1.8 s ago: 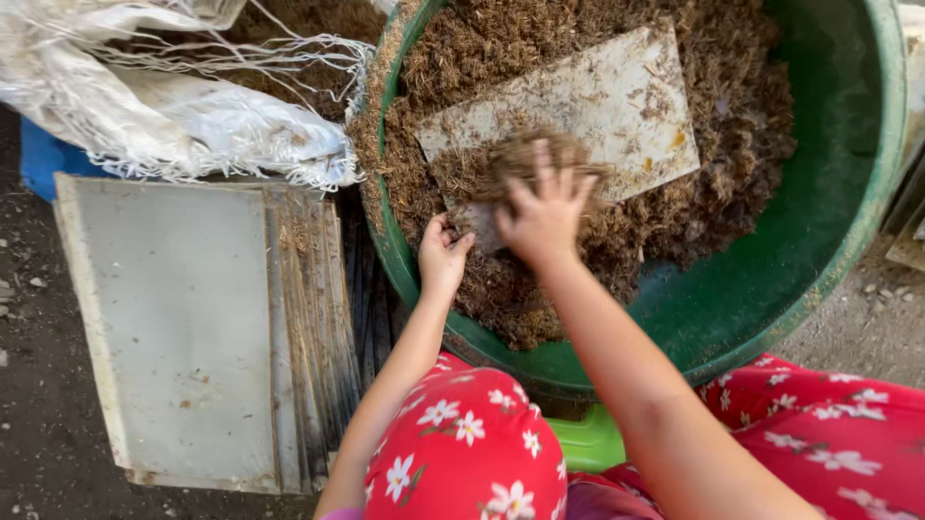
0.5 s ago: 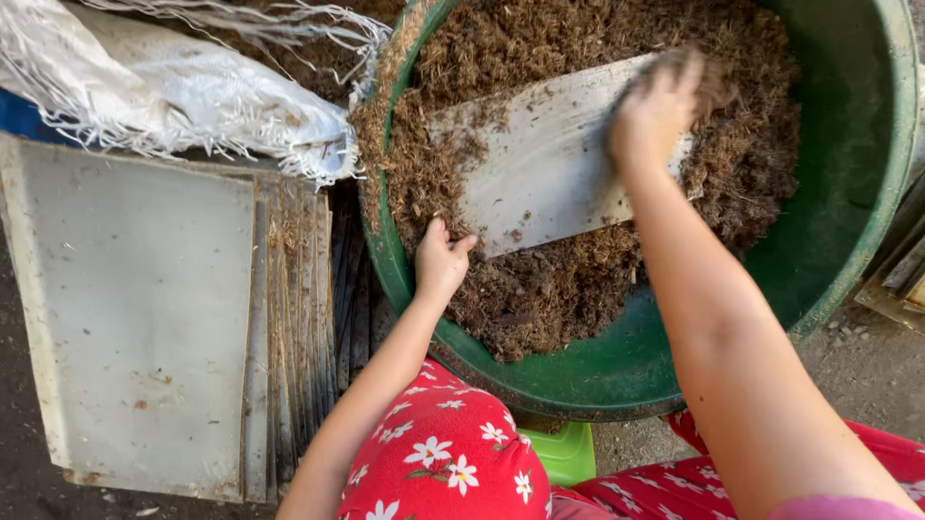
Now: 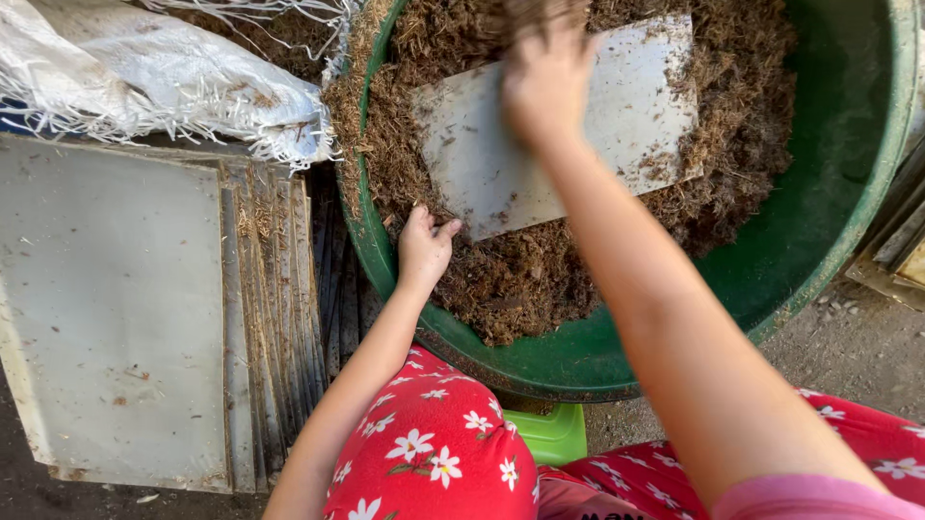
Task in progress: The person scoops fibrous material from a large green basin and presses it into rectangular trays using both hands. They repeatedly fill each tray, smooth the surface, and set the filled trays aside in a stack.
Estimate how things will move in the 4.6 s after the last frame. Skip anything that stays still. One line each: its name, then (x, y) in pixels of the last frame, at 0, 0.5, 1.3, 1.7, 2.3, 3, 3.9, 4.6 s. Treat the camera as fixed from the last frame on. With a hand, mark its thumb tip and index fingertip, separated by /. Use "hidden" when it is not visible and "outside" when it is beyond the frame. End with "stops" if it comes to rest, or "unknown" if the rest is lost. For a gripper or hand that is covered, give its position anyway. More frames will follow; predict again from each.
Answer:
small translucent rectangular sheet: (556, 127) (559, 128) (579, 107) (582, 105) (588, 116) (581, 121) (571, 123) (581, 110)
brown fibrous material: (578, 152) (579, 139) (589, 121) (568, 133) (577, 128) (583, 143) (578, 150) (584, 121)
left hand: (460, 220)/(431, 205) (463, 216)/(430, 201) (486, 188)/(454, 166) (471, 193)/(478, 175) (482, 218)/(476, 190) (467, 223)/(460, 199) (455, 223)/(447, 202) (471, 198)/(462, 175)
right hand: (522, 60)/(520, 7) (688, 128)/(721, 95) (519, 289)/(502, 267) (531, 259)/(529, 204) (470, 96)/(457, 70) (459, 96)/(459, 73) (514, 182)/(518, 149) (501, 292)/(523, 252)

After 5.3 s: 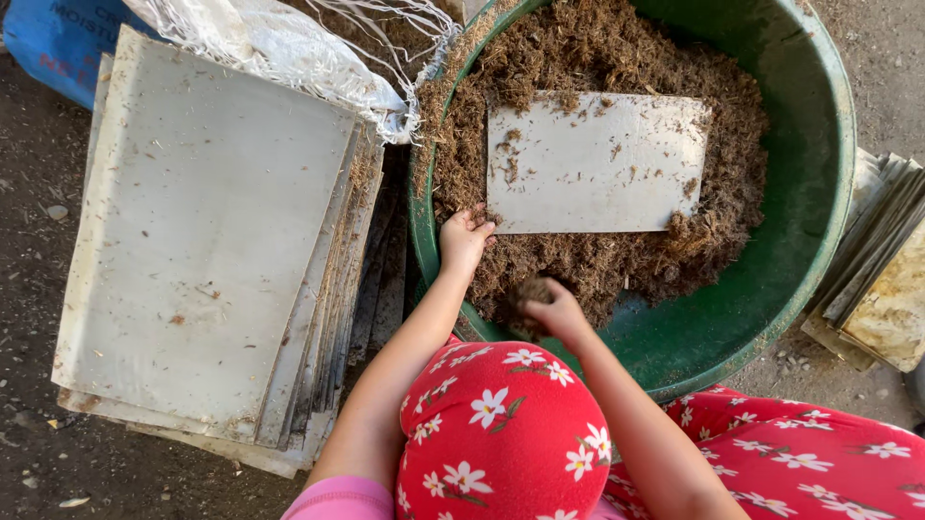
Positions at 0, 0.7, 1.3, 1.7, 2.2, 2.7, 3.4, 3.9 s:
small translucent rectangular sheet: (596, 163) (588, 179) (578, 181) (574, 177) (584, 175) (571, 179) (568, 174) (577, 158)
brown fibrous material: (596, 170) (623, 143) (632, 154) (611, 177) (703, 125) (605, 171) (630, 160) (670, 181)
left hand: (492, 225)/(485, 206) (477, 246)/(474, 231) (469, 243)/(463, 226) (460, 246)/(455, 232) (460, 241)/(455, 230) (466, 246)/(461, 233) (462, 244)/(441, 231) (460, 220)/(458, 207)
right hand: (520, 305)/(534, 281) (495, 150)/(503, 100) (580, 126)/(619, 87) (658, 187)/(694, 166) (456, 124)/(472, 68) (677, 107)/(725, 101) (646, 174)/(649, 142) (477, 206)/(482, 169)

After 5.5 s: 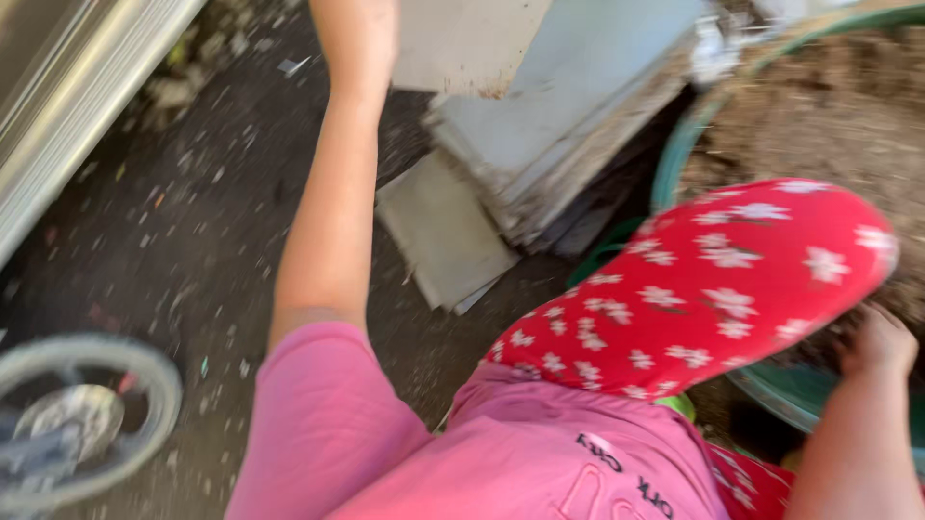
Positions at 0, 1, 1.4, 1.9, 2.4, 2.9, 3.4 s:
brown fibrous material: (817, 137) (817, 137) (817, 137) (902, 128) (887, 136) (894, 111) (908, 104)
right hand: (854, 293)/(862, 281) (852, 314)/(866, 310) (840, 250)/(859, 233) outside outside (918, 103)/(909, 129) (924, 99)/(911, 115)

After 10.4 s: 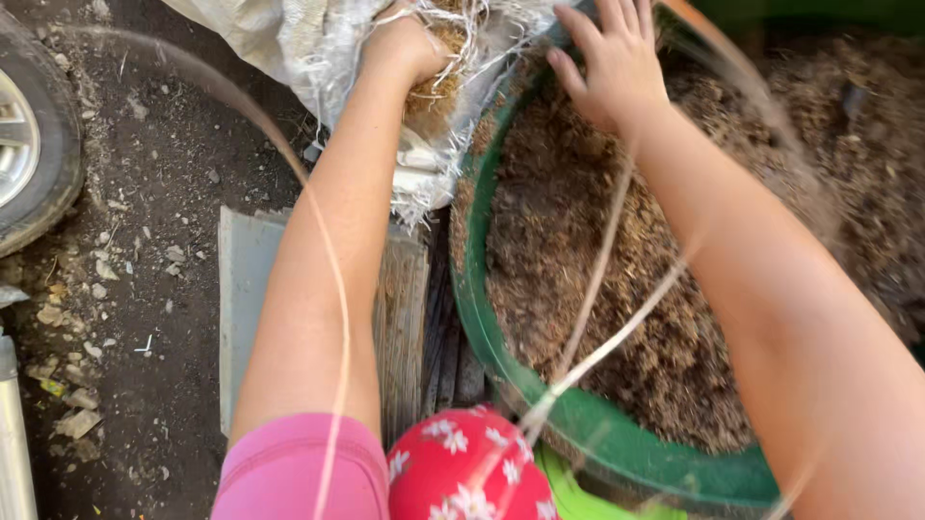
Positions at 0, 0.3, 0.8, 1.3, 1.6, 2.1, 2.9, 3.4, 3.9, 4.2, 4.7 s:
light tan clump of fiber: (434, 72) (458, 119) (625, 293) (715, 401) (740, 401) (709, 394) stops
left hand: (443, 41)/(422, 26) (484, 78)/(433, 14) (633, 226)/(549, 192) (672, 317)/(646, 259) (533, 148)/(610, 123) unknown

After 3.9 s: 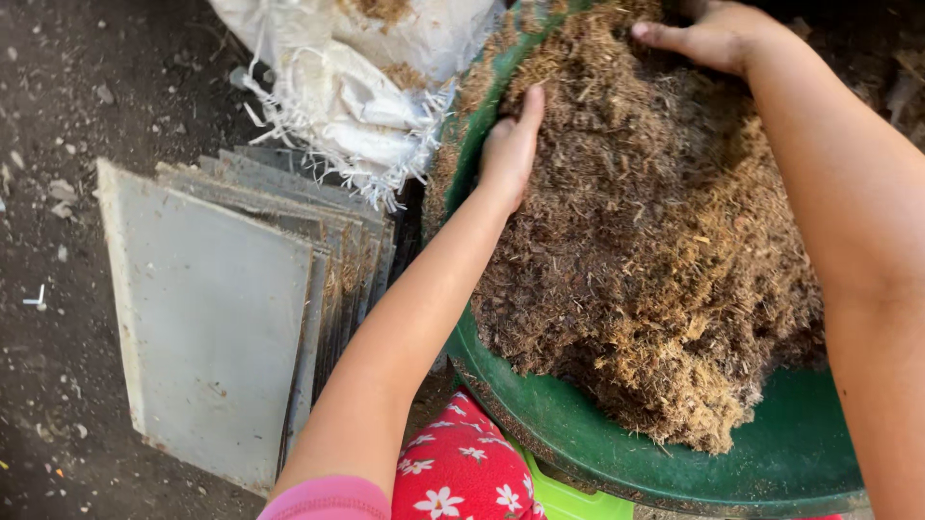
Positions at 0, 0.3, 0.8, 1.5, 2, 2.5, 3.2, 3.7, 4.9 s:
brown fibrous material: (658, 217) (659, 200) (684, 214) (708, 209) (690, 216) (653, 215) (661, 226) (668, 224) (685, 222)
left hand: (541, 76)/(535, 119) (571, 58)/(549, 80) (627, 216)/(603, 153) (610, 283)/(643, 180) (517, 142)/(483, 148) (523, 97)/(508, 117) (517, 116)/(518, 146) (557, 145)/(511, 144) (549, 286)/(605, 241)
right hand: (613, 37)/outside (604, 60)/(636, 18) (695, 198)/(710, 85) (651, 260)/(688, 187) (787, 49)/(784, 5) (615, 24)/(640, 1) (552, 112)/(594, 76) (622, 152)/(607, 85) (684, 229)/(727, 194)

